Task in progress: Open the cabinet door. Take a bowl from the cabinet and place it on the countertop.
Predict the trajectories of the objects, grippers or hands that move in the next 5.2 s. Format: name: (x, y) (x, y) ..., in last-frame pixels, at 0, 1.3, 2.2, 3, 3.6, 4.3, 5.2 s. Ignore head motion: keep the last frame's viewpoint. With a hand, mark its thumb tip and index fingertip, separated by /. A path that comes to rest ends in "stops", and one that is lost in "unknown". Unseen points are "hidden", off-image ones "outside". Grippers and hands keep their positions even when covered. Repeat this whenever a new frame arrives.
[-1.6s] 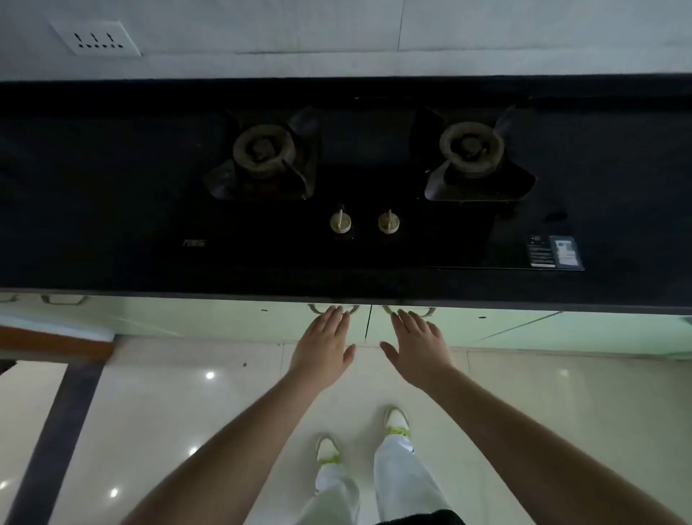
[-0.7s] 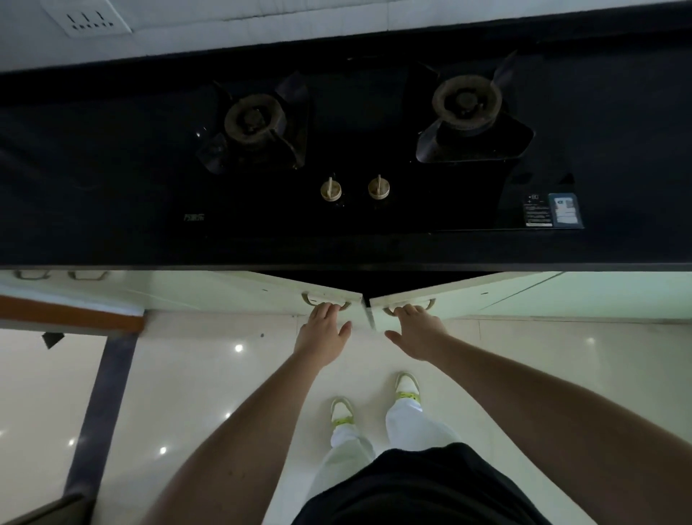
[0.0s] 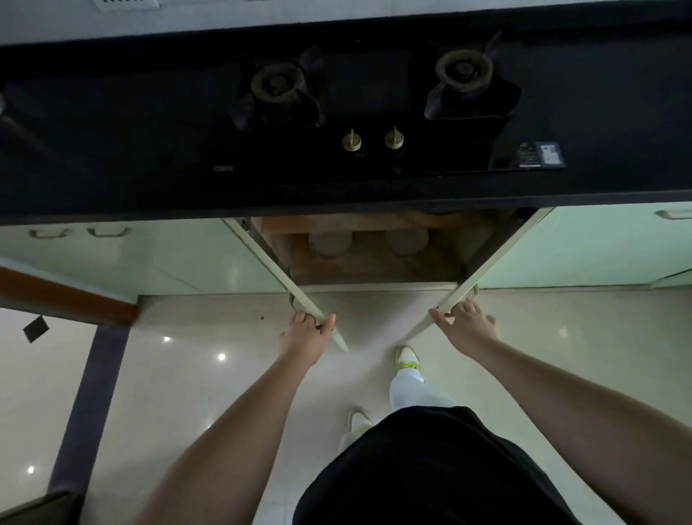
pale green cabinet door: (290, 290) (280, 292) (235, 306) (300, 275) stops
pale green cabinet door: (476, 276) (540, 294) (503, 272) stops
left hand: (329, 314)/(313, 320) (308, 367)/(302, 339) (202, 401)/(202, 368) (296, 334)/(298, 300) (388, 288)/(388, 252) (393, 276)/(386, 247) (394, 251)/(390, 227)
right hand: (432, 311)/(448, 310) (510, 354)/(523, 343) (348, 350)/(350, 320) (380, 330)/(390, 294) (442, 278)/(449, 247) (427, 265)/(437, 241) (414, 245)/(420, 230)

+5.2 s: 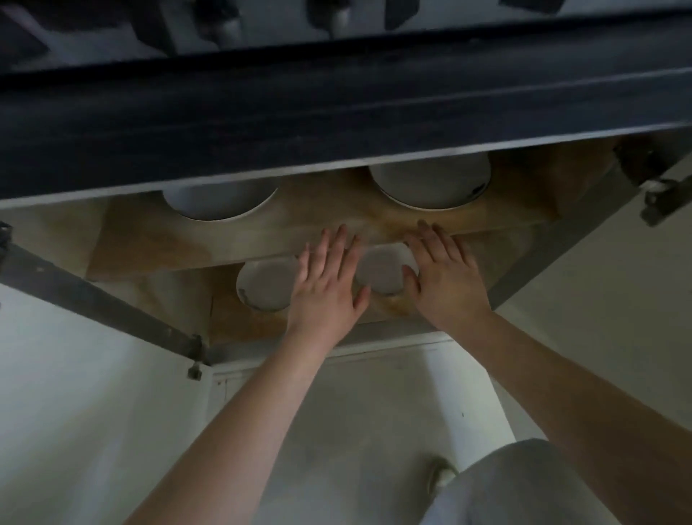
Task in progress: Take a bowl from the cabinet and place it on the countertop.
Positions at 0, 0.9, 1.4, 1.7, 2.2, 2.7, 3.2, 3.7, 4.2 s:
shallow white bowl with Life lettering: (430, 175) (430, 175) (430, 175) (430, 183) (429, 185) (424, 212) (405, 230) (411, 268) (399, 373)
left hand: (369, 283)/(354, 236) (365, 267)/(357, 243) (366, 185)/(371, 188) (381, 167)/(386, 175) (384, 184)/(380, 178) (366, 208)/(370, 198) (347, 228)/(351, 218) (337, 277)/(341, 272) (279, 406)/(284, 390)
right hand: (407, 268)/(414, 239) (399, 263)/(409, 233) (451, 211)/(442, 214) (471, 204)/(463, 206) (489, 206)/(479, 202) (495, 218)/(483, 220) (467, 234)/(463, 228) (484, 282)/(470, 263) (529, 380)/(499, 336)

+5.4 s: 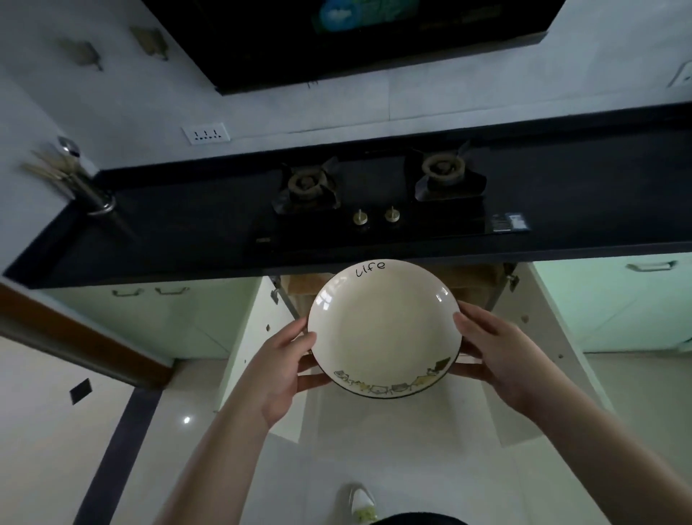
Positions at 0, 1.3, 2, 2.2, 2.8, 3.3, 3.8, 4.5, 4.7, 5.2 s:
shallow white bowl with Life lettering: (384, 328) outside outside outside outside outside (50, 219) (93, 228) (95, 227) (100, 229)
left hand: (316, 337)/(329, 316) outside outside outside outside outside (16, 228)/(25, 225) (63, 232)/(72, 226) (67, 232)/(75, 226) (73, 234)/(80, 227)
right hand: (454, 316)/(440, 305) (76, 360)/(35, 363) (26, 275)/outside outside outside (48, 207)/(41, 201) (84, 210)/(81, 205) (116, 224)/(127, 222) (118, 223)/(129, 221) (123, 225)/(132, 223)

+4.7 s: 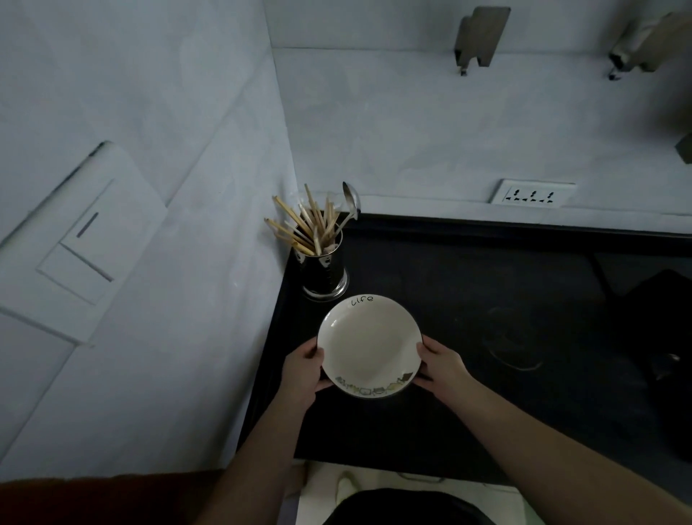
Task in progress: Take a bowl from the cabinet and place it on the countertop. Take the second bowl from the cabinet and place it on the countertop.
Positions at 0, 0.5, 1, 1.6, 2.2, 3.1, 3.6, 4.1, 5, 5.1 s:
left hand: (321, 350)/(325, 334) (324, 348)/(326, 332) (323, 343)/(316, 329) (394, 355)/(381, 327) (421, 417)/(399, 360) outside unknown
right hand: (417, 347)/(417, 337) (417, 347)/(417, 337) (410, 339)/(413, 330) (479, 363)/(475, 335) (505, 407)/(494, 355) outside unknown

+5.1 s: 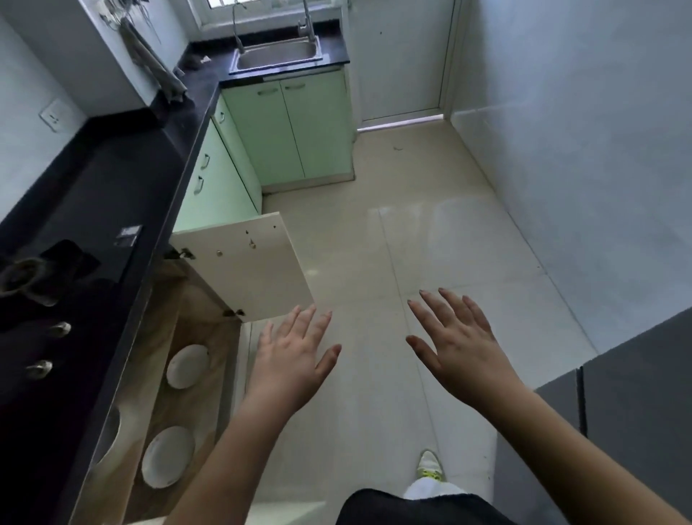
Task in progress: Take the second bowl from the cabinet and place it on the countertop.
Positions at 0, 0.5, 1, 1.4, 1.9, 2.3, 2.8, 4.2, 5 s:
left hand: (334, 339)/(326, 302) (294, 303)/(278, 284) (167, 299)/(152, 290) (124, 330)/(110, 334) (141, 346)/(121, 366) (145, 363)/(122, 387) (164, 392)/(143, 416) (160, 436)/(137, 445) (133, 434)/(151, 445)
right hand: (411, 333)/(413, 294) (343, 280)/(335, 254) (196, 271)/(187, 256) (145, 297)/(124, 288) (120, 308)/(98, 320) (129, 328)/(97, 340) (142, 361)/(108, 375) (165, 411)/(146, 414) (124, 399)/(125, 402)

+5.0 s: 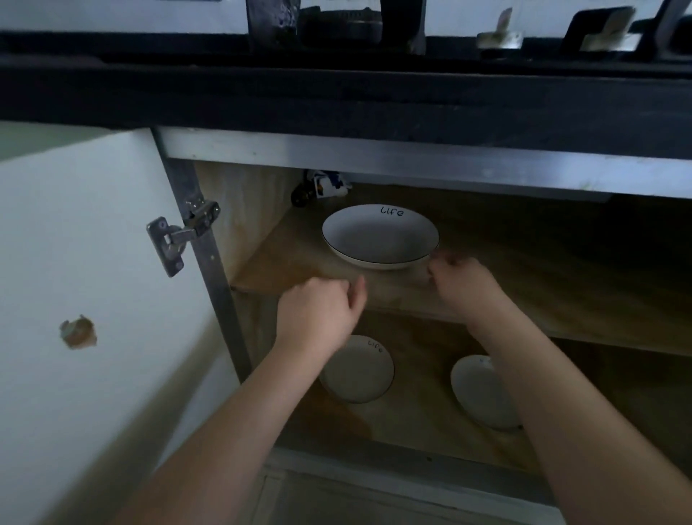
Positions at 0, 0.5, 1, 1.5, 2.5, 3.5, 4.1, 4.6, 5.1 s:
shallow white bowl with Life lettering: (381, 235) (381, 235) (381, 236) (385, 253) (371, 263) (387, 337) hidden hidden hidden
left hand: (361, 279)/(337, 317) (313, 221)/(318, 237) (337, 248)/(334, 242) (332, 262)/(327, 250) (298, 273)/(300, 263) (133, 349)/(205, 300) unknown
right hand: (434, 260)/(428, 269) (435, 258)/(425, 254) (445, 245)/(428, 246) (460, 252)/(445, 257) (441, 248)/(434, 247) (649, 335)/(551, 282) unknown

